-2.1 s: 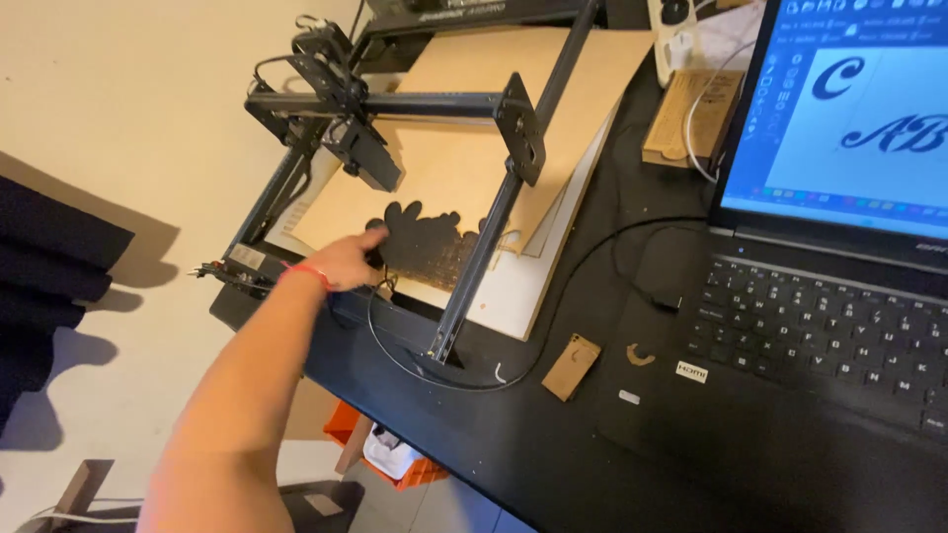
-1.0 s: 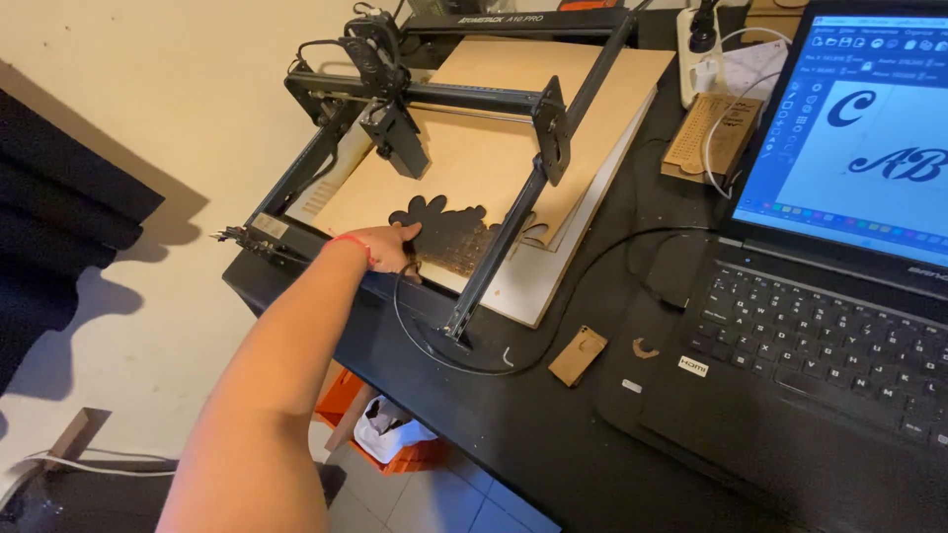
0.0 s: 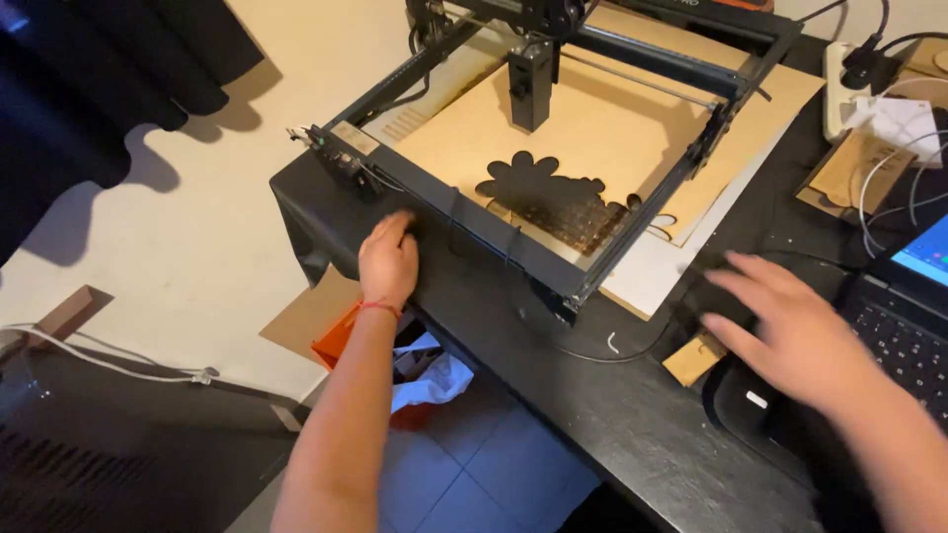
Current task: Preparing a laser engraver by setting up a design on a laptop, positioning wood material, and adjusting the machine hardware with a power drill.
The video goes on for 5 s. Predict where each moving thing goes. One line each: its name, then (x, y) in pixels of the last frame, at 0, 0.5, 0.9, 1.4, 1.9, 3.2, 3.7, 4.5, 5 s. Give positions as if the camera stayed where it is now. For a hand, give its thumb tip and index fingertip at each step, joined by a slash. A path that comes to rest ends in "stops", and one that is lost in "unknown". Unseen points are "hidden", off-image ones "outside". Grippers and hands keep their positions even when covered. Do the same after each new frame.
wooden sheet with flower-shaped cutout: (600, 126) (595, 117) (596, 113) (599, 121) (591, 113) (593, 112) (597, 100) (559, 56) (560, 86)
left hand: (406, 234)/(405, 212) (455, 229)/(435, 200) (460, 228)/(437, 192) (457, 222)/(450, 189) (455, 243)/(424, 219) (459, 236)/(422, 212) (423, 231)/(399, 221) (448, 245)/(418, 198) (456, 238)/(436, 204)
right hand: (697, 312)/(698, 264) (638, 251)/(668, 215) (633, 248)/(664, 209) (637, 253)/(664, 211) (634, 242)/(668, 208) (633, 241)/(668, 207) (631, 245)/(660, 200) (628, 253)/(638, 195) (649, 281)/(658, 225)

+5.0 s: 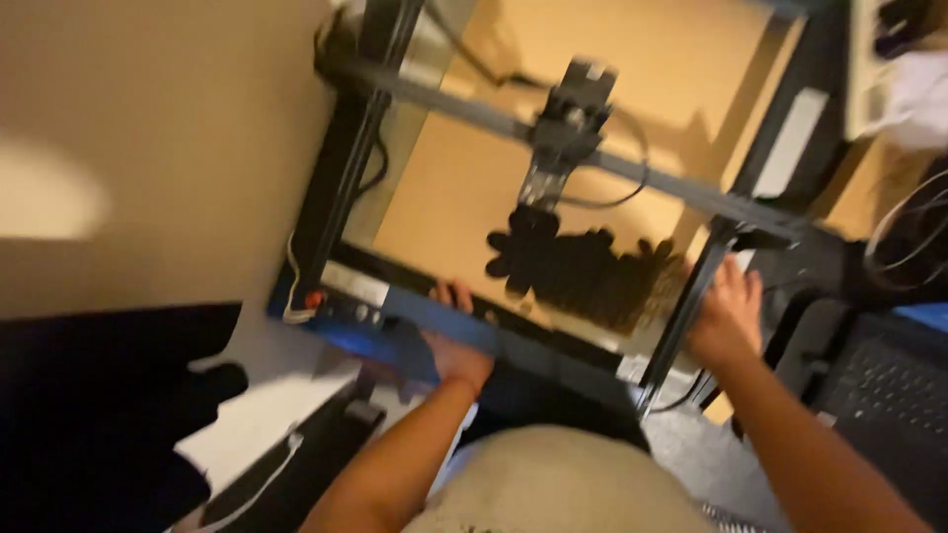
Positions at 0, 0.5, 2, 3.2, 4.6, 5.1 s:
wooden sheet with flower-shaped cutout: (570, 155) (594, 159) (596, 165) (600, 157) (588, 162) (593, 174)
left hand: (491, 313)/(457, 281) (480, 354)/(472, 325) (465, 221)/(460, 163) (459, 217)/(442, 163) (458, 170)/(452, 144) (502, 134)/(505, 89)
right hand: (680, 316)/(684, 263) (676, 331)/(686, 297) (701, 336)/(700, 300) (673, 366)/(675, 347) (746, 258)/(807, 218) (731, 314)/(767, 304)

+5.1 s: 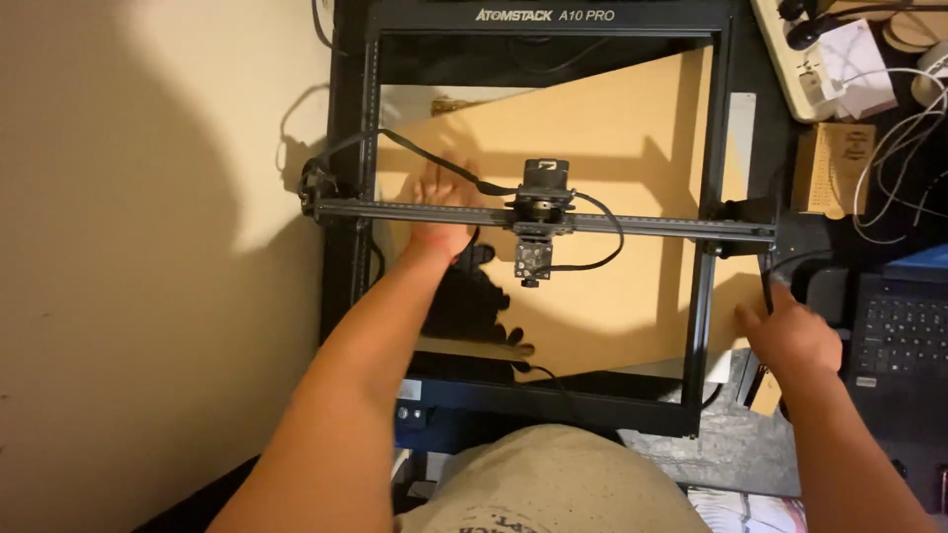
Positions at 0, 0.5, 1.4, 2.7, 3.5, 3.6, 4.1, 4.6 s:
wooden sheet with flower-shaped cutout: (570, 215) (572, 210) (585, 229) (580, 273) (582, 257) (588, 257) (594, 249) (594, 249)
black USB cable: (711, 400) (711, 400) (711, 400) (644, 425) (642, 442) (650, 446) (677, 459) (705, 462)
left hand: (477, 203)/(467, 163) (508, 182)/(489, 145) (489, 252)/(489, 214) (490, 332)/(484, 332) (508, 374)/(506, 382) (529, 377)/(528, 381) (610, 401)/(612, 394) (564, 380)/(566, 379)
right hand: (740, 306)/(770, 285) (736, 329)/(740, 301) (727, 339)/(739, 315) (730, 339)/(743, 311) (702, 373)/(737, 335) (704, 380)/(733, 344) (668, 469)/(675, 444) (750, 453)/(746, 451)

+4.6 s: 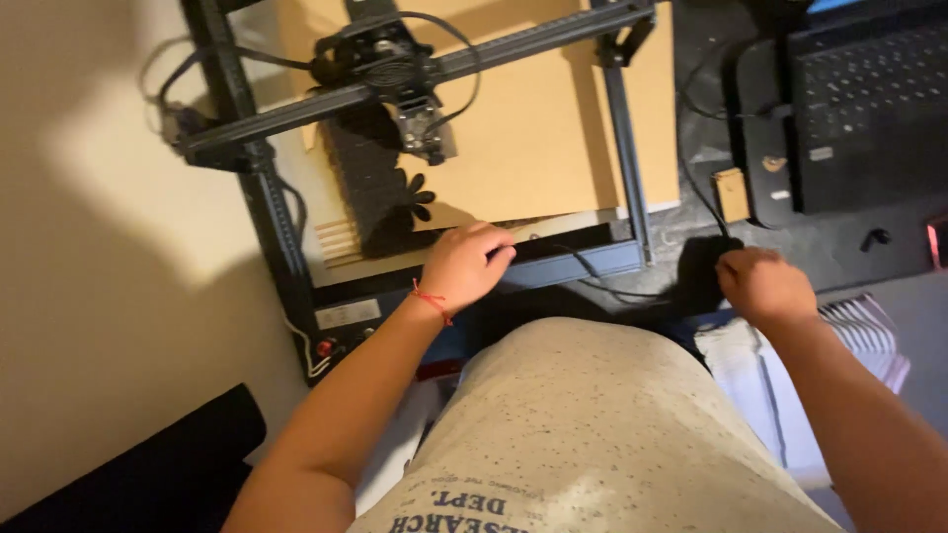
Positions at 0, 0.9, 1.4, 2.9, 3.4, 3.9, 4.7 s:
wooden sheet with flower-shaped cutout: (481, 89) (465, 105) (459, 102) (459, 71) stops
black USB cable: (681, 293) (657, 267) stops
left hand: (505, 248)/(510, 249) (405, 250)/(418, 256) (404, 240)/(403, 221) outside outside outside outside
right hand: (724, 269)/(722, 270) (644, 187)/(654, 160) (637, 190)/(656, 157) (671, 214)/(684, 174) unknown

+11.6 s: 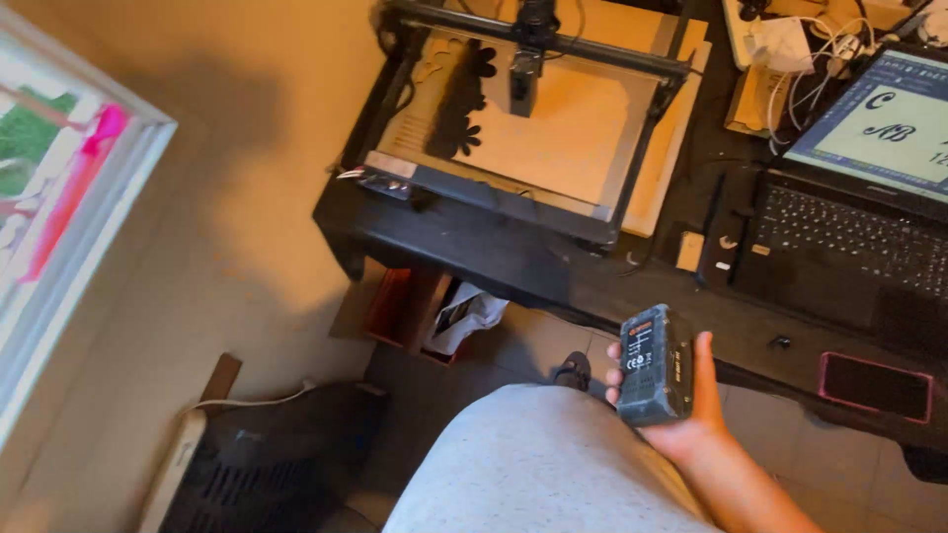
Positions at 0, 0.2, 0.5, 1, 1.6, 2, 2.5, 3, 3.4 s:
black and orange drill battery: (655, 366) (714, 322) (683, 279) (523, 156) (453, 111) (456, 123) (455, 124) (461, 120) (466, 122)
right hand: (706, 327)/(626, 330) (774, 289)/(704, 286) (732, 243)/(685, 244) (508, 152)/(534, 136) (568, 167)/(575, 170) (638, 357)/(648, 361) (642, 423)/(655, 418) (649, 434)/(665, 432) (861, 482)/(870, 480)

